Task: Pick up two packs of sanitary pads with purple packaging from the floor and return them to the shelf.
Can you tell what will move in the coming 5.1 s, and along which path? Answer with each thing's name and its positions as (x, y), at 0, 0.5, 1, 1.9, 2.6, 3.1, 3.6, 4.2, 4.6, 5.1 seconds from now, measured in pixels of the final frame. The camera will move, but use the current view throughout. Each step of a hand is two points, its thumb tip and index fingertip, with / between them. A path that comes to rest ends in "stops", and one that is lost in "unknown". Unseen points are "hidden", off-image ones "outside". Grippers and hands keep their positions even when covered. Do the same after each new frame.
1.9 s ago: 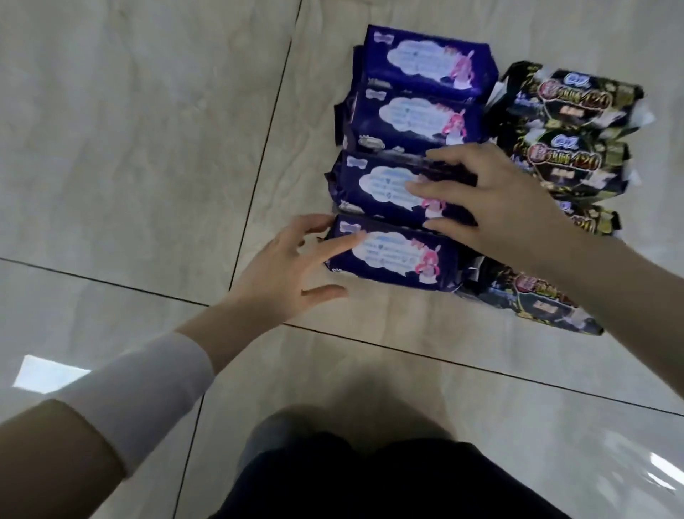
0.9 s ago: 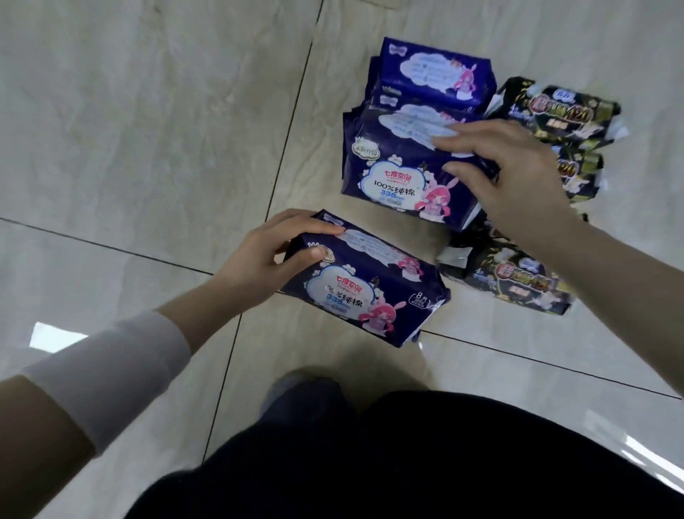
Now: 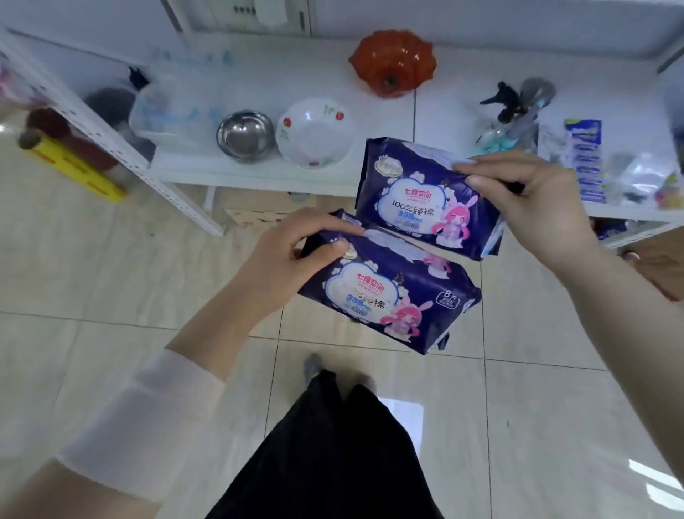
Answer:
purple sanitary pad pack: (387, 287) (452, 97) outside outside outside outside outside outside outside outside
purple sanitary pad pack: (430, 199) outside outside outside outside outside outside outside stops
left hand: (350, 241)/(368, 228) outside outside outside outside outside outside outside outside (343, 162)/(348, 126)
right hand: (468, 177)/(461, 154) outside outside outside outside outside outside outside outside (398, 177)/(397, 159)

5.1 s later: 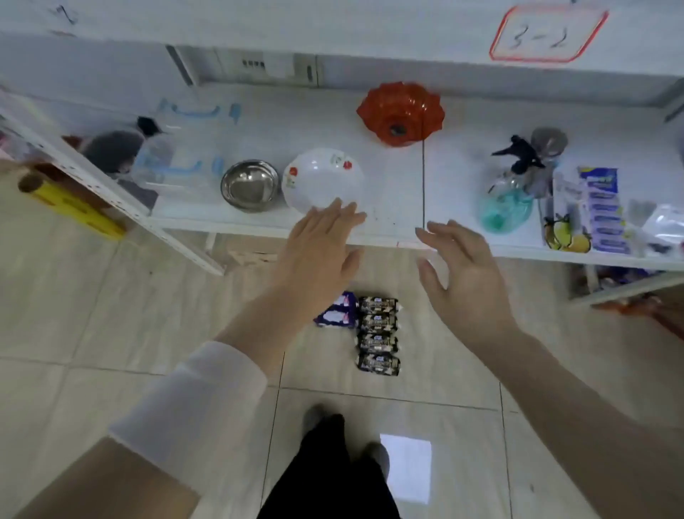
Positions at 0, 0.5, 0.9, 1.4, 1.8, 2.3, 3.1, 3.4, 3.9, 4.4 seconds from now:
purple sanitary pad pack: (335, 317) (335, 317) (335, 317) (335, 317) (327, 315) (316, 326) (453, 356) (508, 108) outside outside
purple sanitary pad pack: (343, 300) (343, 300) (343, 300) (335, 295) (333, 290) (335, 280) (540, 197) outside outside outside
left hand: (361, 237)/(366, 197) (290, 340)/(297, 317) (316, 337)/(320, 317) (322, 327)/(324, 313) (317, 317)/(319, 309) (302, 326)/(304, 314) (382, 326)/(402, 310) (411, 87)/(427, 22) outside outside
right hand: (422, 256)/(419, 231) (353, 335)/(351, 320) (346, 313)/(346, 303) (339, 304)/(339, 289) (337, 290)/(336, 279) (339, 273)/(342, 261) (590, 158)/(588, 123) outside outside outside

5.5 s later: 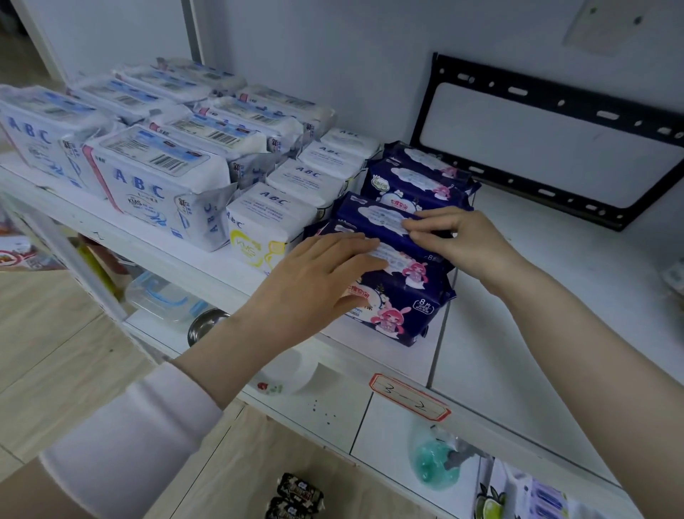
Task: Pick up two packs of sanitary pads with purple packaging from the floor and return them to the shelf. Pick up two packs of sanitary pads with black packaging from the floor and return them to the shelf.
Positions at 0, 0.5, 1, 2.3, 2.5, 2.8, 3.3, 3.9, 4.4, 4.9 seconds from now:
purple sanitary pad pack: (430, 164) (430, 164) (430, 164) (424, 168) (438, 177) (422, 174) stops
purple sanitary pad pack: (390, 228) (398, 230) (401, 232) (403, 233) (403, 231) (401, 233) (401, 232) (392, 227) stops
left hand: (369, 294)/(377, 257) (404, 237)/(410, 205) (402, 242)/(400, 226) (414, 237)/(399, 219) (416, 238)/(401, 221) (415, 243)/(401, 225) (405, 229)/(400, 207) (266, 345)/(295, 299) outside outside
right hand: (406, 232)/(397, 213) (432, 203)/(433, 183) (435, 213)/(432, 197) (451, 187)/(448, 171) (469, 194)/(465, 181) (455, 195)/(451, 180) (458, 169)/(454, 164) (372, 350)/(390, 312) outside outside

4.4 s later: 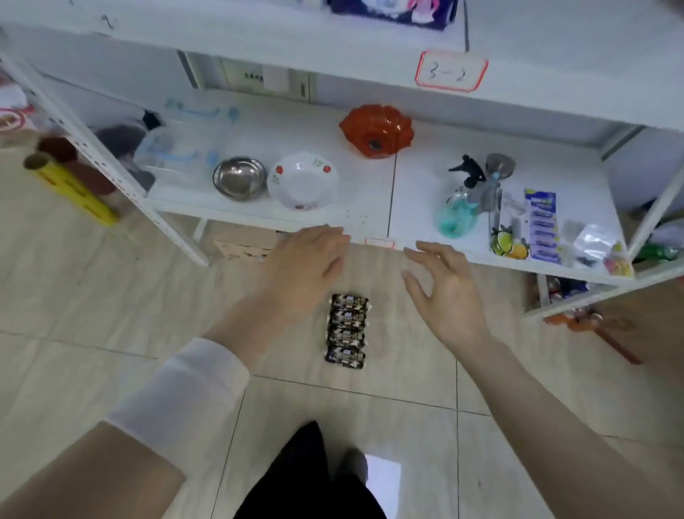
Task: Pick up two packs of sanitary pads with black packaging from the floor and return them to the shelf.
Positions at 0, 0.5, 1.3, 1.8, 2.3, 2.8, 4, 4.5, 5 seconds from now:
black sanitary pad pack: (345, 356) (345, 356) (345, 359) (341, 373) (358, 377) (445, 331) outside outside outside
black sanitary pad pack: (346, 337) (346, 337) (347, 335) (345, 340) (370, 331) (476, 262) outside outside outside
left hand: (343, 253)/(347, 237) (330, 373)/(335, 356) (333, 366)/(337, 353) (333, 365)/(335, 360) (348, 370)/(349, 363) (419, 305)/(426, 294) outside outside outside
right hand: (406, 272)/(406, 252) (376, 378)/(374, 359) (353, 345)/(352, 335) (352, 343)/(351, 334) (384, 334)/(387, 319) (510, 262)/(516, 234) outside outside outside

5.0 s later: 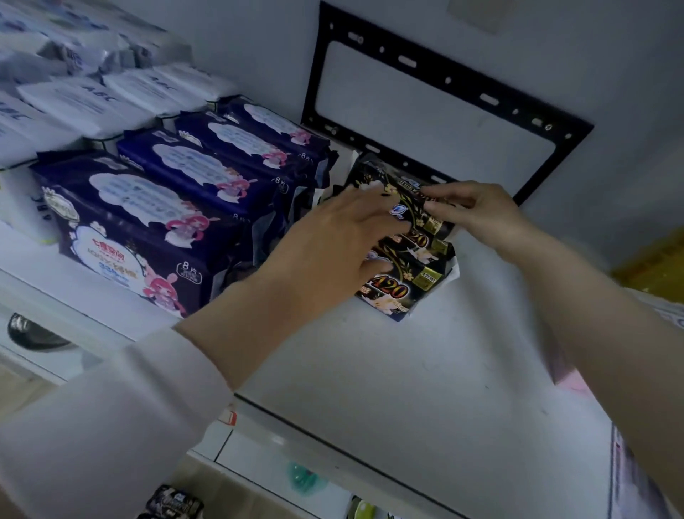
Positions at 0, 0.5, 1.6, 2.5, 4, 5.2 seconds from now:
black sanitary pad pack: (393, 268) (382, 254) (376, 250) (377, 219) stops
black sanitary pad pack: (401, 198) (391, 193) (386, 192) (392, 186) stops
left hand: (377, 257)/(397, 218) (356, 250)/(389, 223) (357, 256)/(383, 227) (194, 365)/(252, 248) outside outside
right hand: (420, 205)/(417, 186) (411, 205)/(407, 178) (406, 206)/(401, 185) (348, 366)/(378, 304) outside (186, 497)/(196, 480)

